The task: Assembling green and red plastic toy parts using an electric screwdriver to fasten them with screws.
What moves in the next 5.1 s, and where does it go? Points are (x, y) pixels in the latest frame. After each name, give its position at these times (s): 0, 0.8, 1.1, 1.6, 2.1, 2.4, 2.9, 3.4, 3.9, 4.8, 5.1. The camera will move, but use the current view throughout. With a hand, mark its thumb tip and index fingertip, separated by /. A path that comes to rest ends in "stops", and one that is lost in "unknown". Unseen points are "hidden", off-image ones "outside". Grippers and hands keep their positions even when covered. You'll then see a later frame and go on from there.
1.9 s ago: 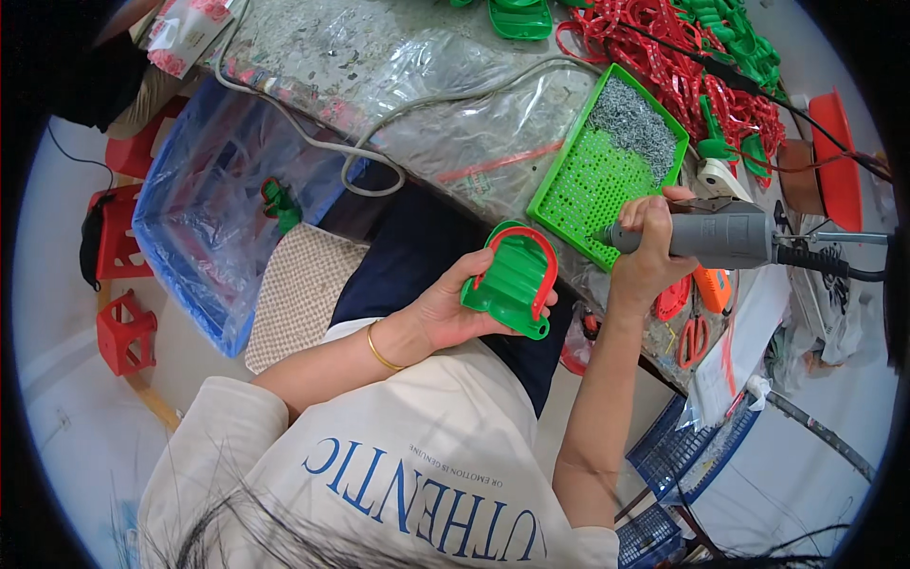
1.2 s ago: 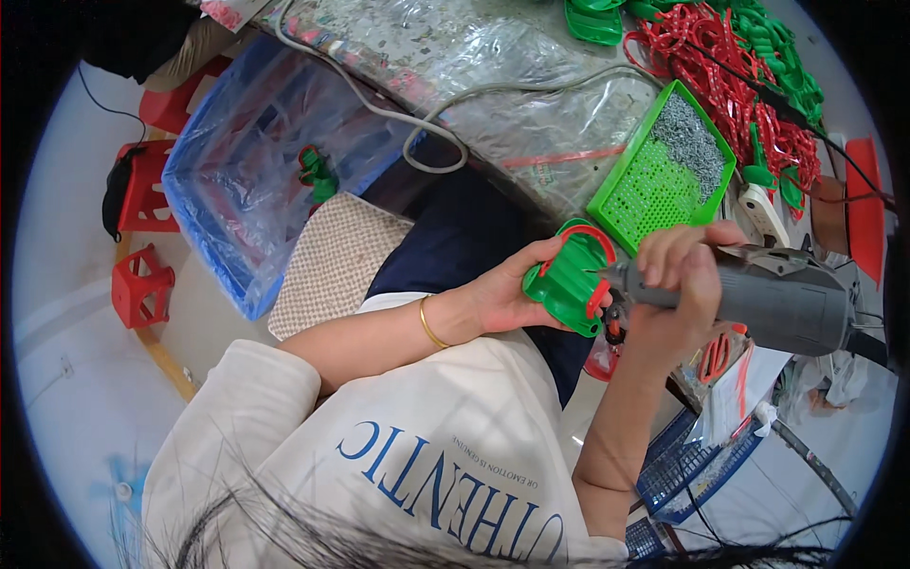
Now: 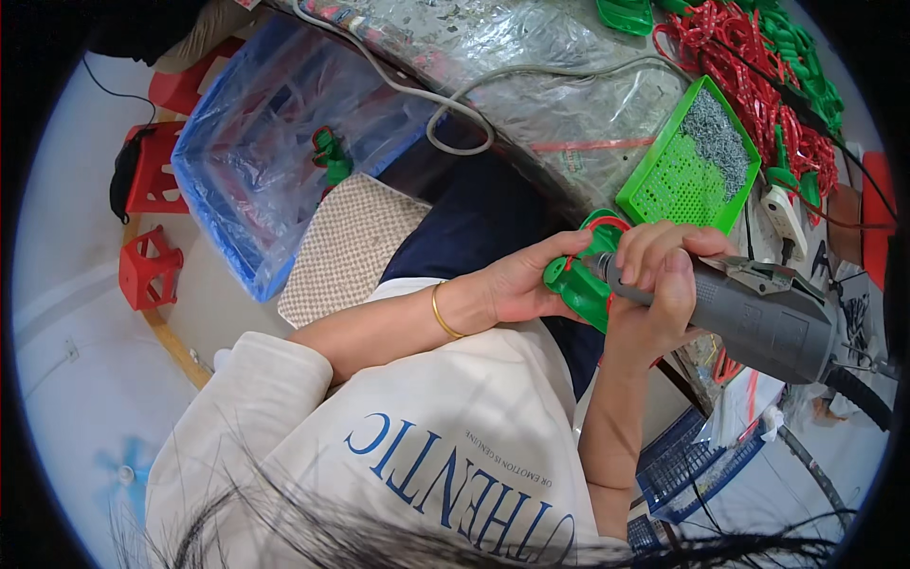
green toy with red rim: (586, 277) (322, 165) (333, 155) hidden hidden hidden hidden hidden hidden hidden hidden
green plastic toy seat: (781, 171) (781, 171) (790, 177) (805, 192) (678, 268) (583, 198) (584, 288) (581, 279) (644, 263) (616, 301) (621, 281)
red striped plastic arch: hidden hidden hidden hidden hidden hidden hidden (819, 237) (722, 258) (623, 248) (658, 243)
left hand: (584, 229)/(617, 244) (299, 149)/(327, 147) (310, 137)/(321, 141) (393, 192)/(394, 199) (659, 249)/(667, 208) (561, 146)/(612, 165) (579, 239)/(613, 254) (570, 242)/(610, 244) (638, 258)/(651, 212) (614, 274)/(646, 250) (616, 263)/(645, 236)
right hand: (670, 252)/(691, 222) (850, 245)/(852, 208) (803, 197)/(801, 194) (816, 224)/(809, 224) (621, 319)/(647, 305) (737, 365)/(726, 325) (769, 175)/(776, 169) (833, 238)/(828, 225) (717, 317)/(737, 292) (647, 250)/(655, 230) (679, 253)/(685, 240)

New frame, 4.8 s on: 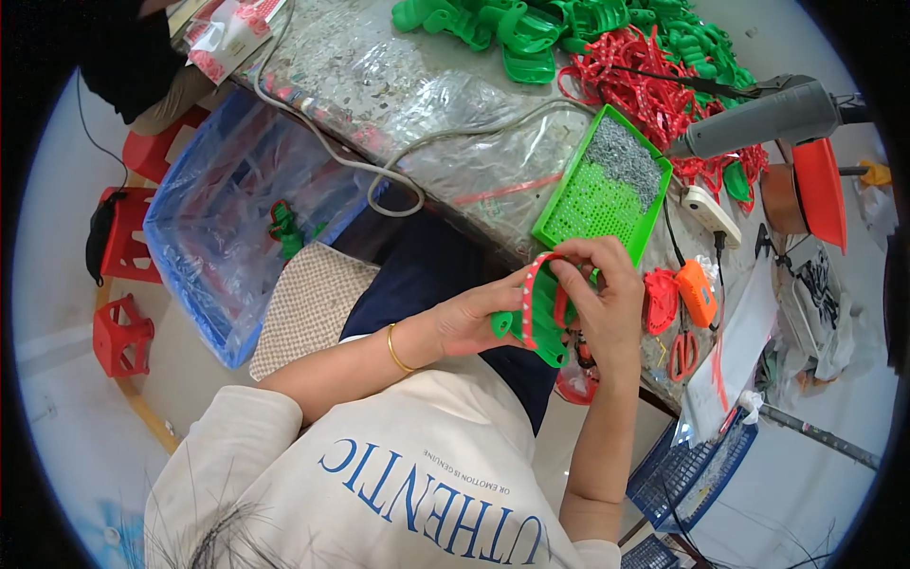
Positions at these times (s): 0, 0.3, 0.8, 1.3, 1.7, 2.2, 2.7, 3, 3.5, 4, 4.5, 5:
gray electric screwdriver: (761, 121) (761, 121) (761, 121) (761, 121) (761, 121) (761, 121) (761, 121) (761, 121) (761, 121) (797, 182) (719, 231) (682, 233)
green plastic toy seat: (540, 316) (541, 297) (541, 302) (545, 305) (541, 307) (545, 308) (533, 320) (528, 316) (530, 314) (537, 313) (540, 310) (534, 302)
red striped plastic arch: (540, 270) (571, 260) (571, 300) (574, 303) (559, 294) (561, 294) (560, 280) (559, 273) (561, 269) (567, 275) (569, 272) (562, 266)
left hand: (532, 292)/(566, 270) (531, 281)/(562, 258) (529, 287)/(559, 257) (535, 298)/(558, 263) (537, 303)/(557, 266) (543, 321)/(558, 271) (522, 292)/(565, 288) (503, 278)/(565, 297) (511, 280)/(564, 291) (523, 284)/(568, 303) (526, 280)/(567, 300) (520, 271)/(563, 291)
right hand: (562, 268)/(566, 250) (592, 264)/(596, 252) (586, 289)/(588, 283) (593, 288)/(596, 284) (587, 285)/(591, 284) (585, 288)/(590, 285) (579, 293)/(587, 271) (573, 291)/(580, 267) (689, 268)/(711, 256) (772, 196)/(763, 143) (681, 204)/(687, 192) (646, 210)/(651, 204)

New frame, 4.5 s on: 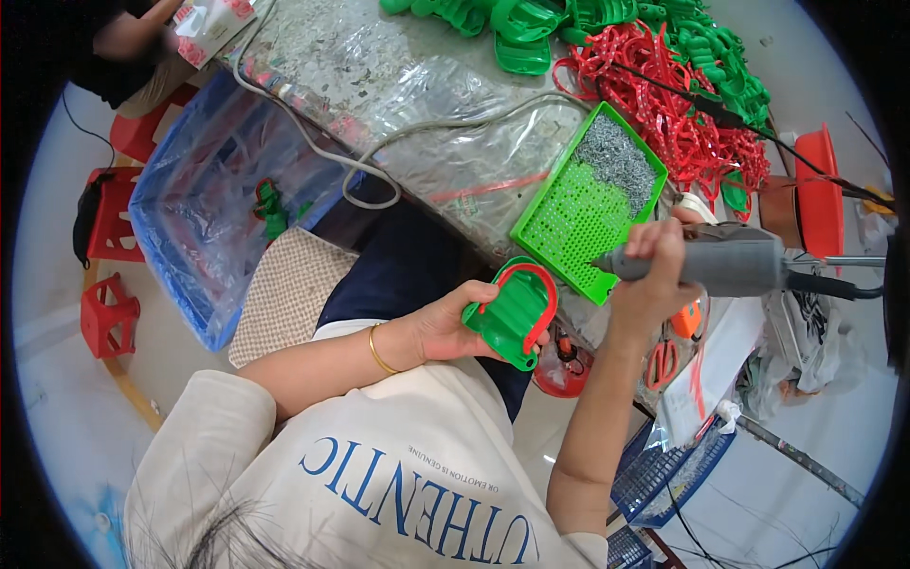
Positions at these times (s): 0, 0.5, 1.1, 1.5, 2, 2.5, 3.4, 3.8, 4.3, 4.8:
gray electric screwdriver: (707, 263) (667, 255) (658, 253) (670, 258) (662, 269) (649, 278) (699, 309) (677, 293) (675, 291) (684, 328)
left hand: (498, 284)/(542, 303) (493, 274)/(538, 293) (487, 279)/(533, 294) (486, 275)/(533, 291) (486, 275)/(534, 292) (483, 281)/(537, 295) (493, 282)/(540, 305) (490, 274)/(536, 298) (487, 270)/(535, 292) (489, 266)/(535, 288)
right hand: (670, 219)/(679, 205) (632, 219)/(638, 211) (629, 218)/(639, 210) (644, 221)/(653, 211) (632, 233)/(642, 214) (622, 240)/(635, 222) (670, 274)/(682, 260) (644, 258)/(653, 250) (643, 259)/(651, 250) (661, 296)/(672, 271)

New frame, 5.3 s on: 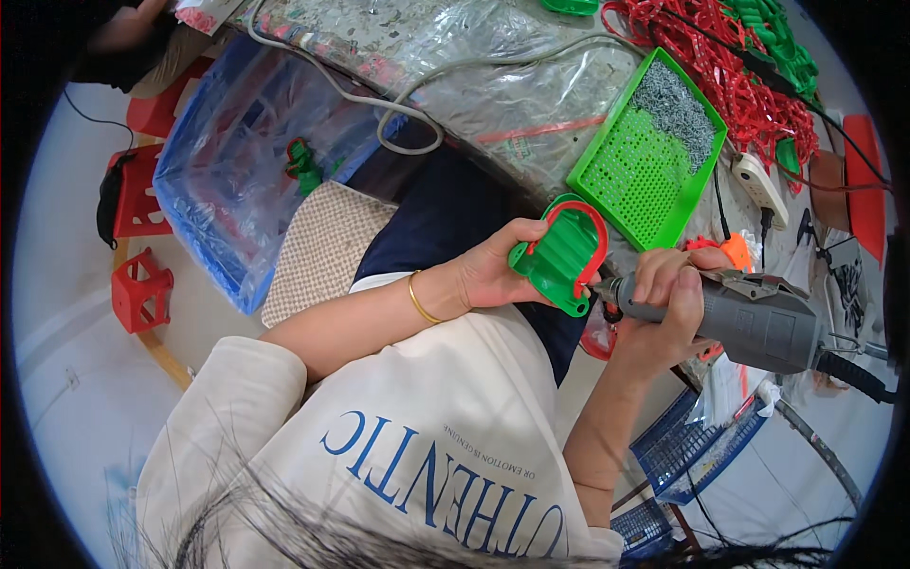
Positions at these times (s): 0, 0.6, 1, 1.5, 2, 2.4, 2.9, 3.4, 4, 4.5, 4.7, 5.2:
gray electric screwdriver: (729, 316) (723, 316) (717, 330) (790, 309) (743, 253) (741, 253) (776, 278) (719, 256) (714, 267) (693, 275) (733, 276) (854, 264)
green plastic toy seat: (562, 256) (561, 256) (560, 256) (560, 269) (558, 251) (557, 253) (561, 253) (562, 267) (561, 273) (553, 279) (561, 270) (300, 175)
red striped plastic arch: (594, 216) (594, 215) (594, 214) (596, 233) (593, 217) (592, 218) (592, 213) (587, 214) (587, 216) (579, 219) (592, 214) (295, 161)
right hand: (683, 269)/(701, 244) (677, 269)/(696, 248) (675, 276)/(695, 259) (754, 261)/(770, 235) (707, 206)/(714, 198) (707, 207)/(713, 199) (743, 228)/(756, 204) (644, 209)/(671, 179) (651, 216)/(665, 182) (633, 237)/(649, 199) (695, 250)/(706, 205) (842, 230)/(844, 209)

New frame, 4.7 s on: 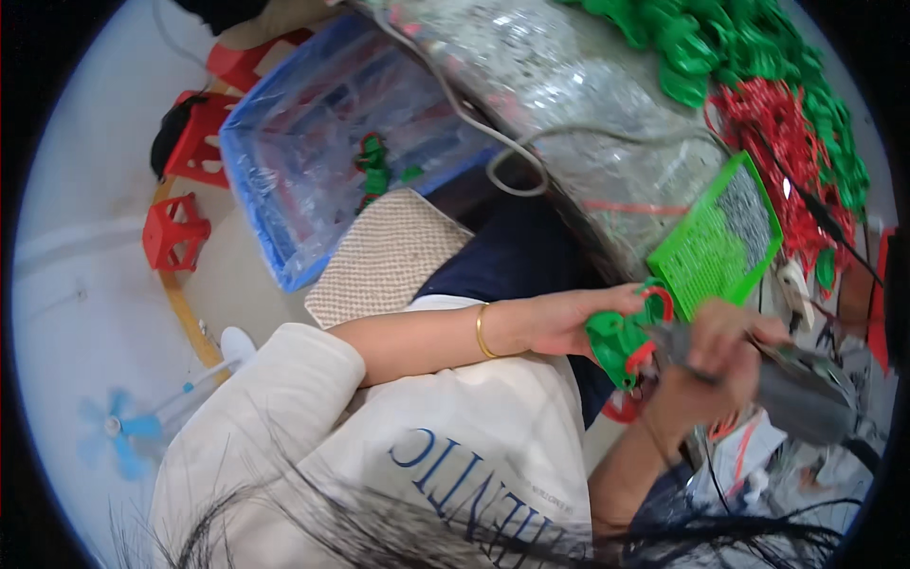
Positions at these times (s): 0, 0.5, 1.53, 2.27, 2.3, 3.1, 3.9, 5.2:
gray electric screwdriver: (768, 381) (864, 386) hidden hidden hidden hidden hidden hidden
green plastic toy seat: (623, 339) (382, 175) hidden hidden hidden hidden hidden hidden
red striped plastic arch: (661, 296) (380, 160) hidden hidden hidden hidden hidden hidden
green plastic toy seat: hidden hidden (612, 44) (664, 228) (667, 248) (647, 320) (661, 339) (679, 297)
green plastic toy seat: hidden outside outside outside outside (424, 35) (599, 75) (599, 75)
left hand: (631, 296)/(654, 305) (359, 155)/(380, 152) (586, 59)/(578, 49) (610, 259)/(627, 242) (604, 261)/(625, 240) (473, 70)/(471, 27) (662, 301)/(681, 307) (674, 259)/(701, 285)
right hand: (746, 355)/(763, 323) (854, 353)/(861, 333) (744, 386)/(765, 368) (668, 255)/(682, 229) (672, 255)/(691, 230) (663, 318)/(688, 289) (698, 345)/(723, 326) (850, 278)/(849, 271)

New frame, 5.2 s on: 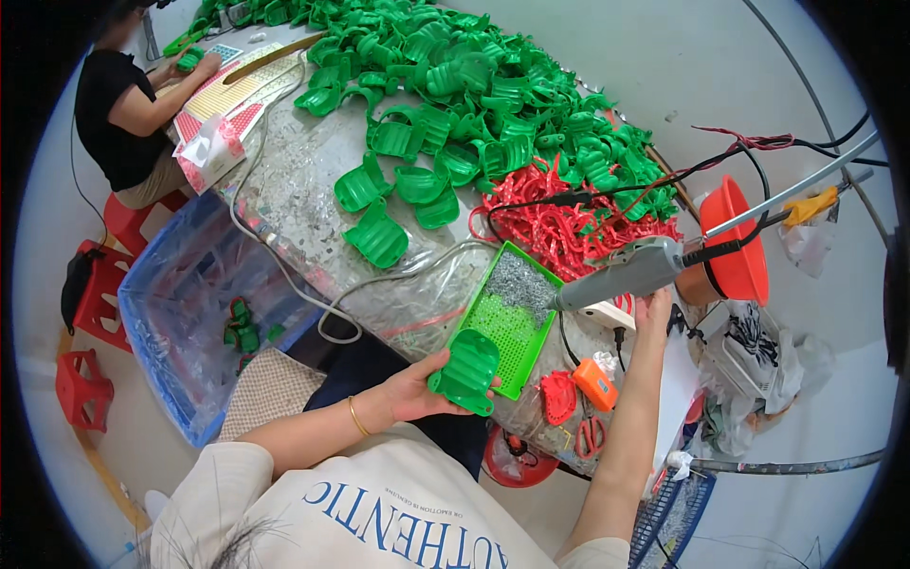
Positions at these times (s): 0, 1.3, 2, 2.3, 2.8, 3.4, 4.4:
gray electric screwdriver: (626, 275) (626, 275) (626, 275) (626, 275) (626, 275) (626, 275) (610, 265)
green plastic toy seat: (466, 371) (468, 376) (457, 377) (459, 383) (459, 385) (460, 391) (450, 417)
red striped plastic arch: hidden (478, 351) (485, 367) (484, 370) (484, 370) (477, 372) (474, 388)
left hand: (447, 349)/(486, 356) (447, 362)/(480, 351) (444, 377)/(466, 341) (447, 386)/(467, 345) (447, 389)/(467, 345) (459, 410)/(470, 351) (437, 394)/(476, 408)
right hand: (655, 271)/(655, 266) (508, 369)/(511, 363) (503, 373)/(503, 367) (496, 376)/(496, 372) (494, 380)/(494, 377) (490, 384)/(492, 383) (616, 269)/(632, 230)

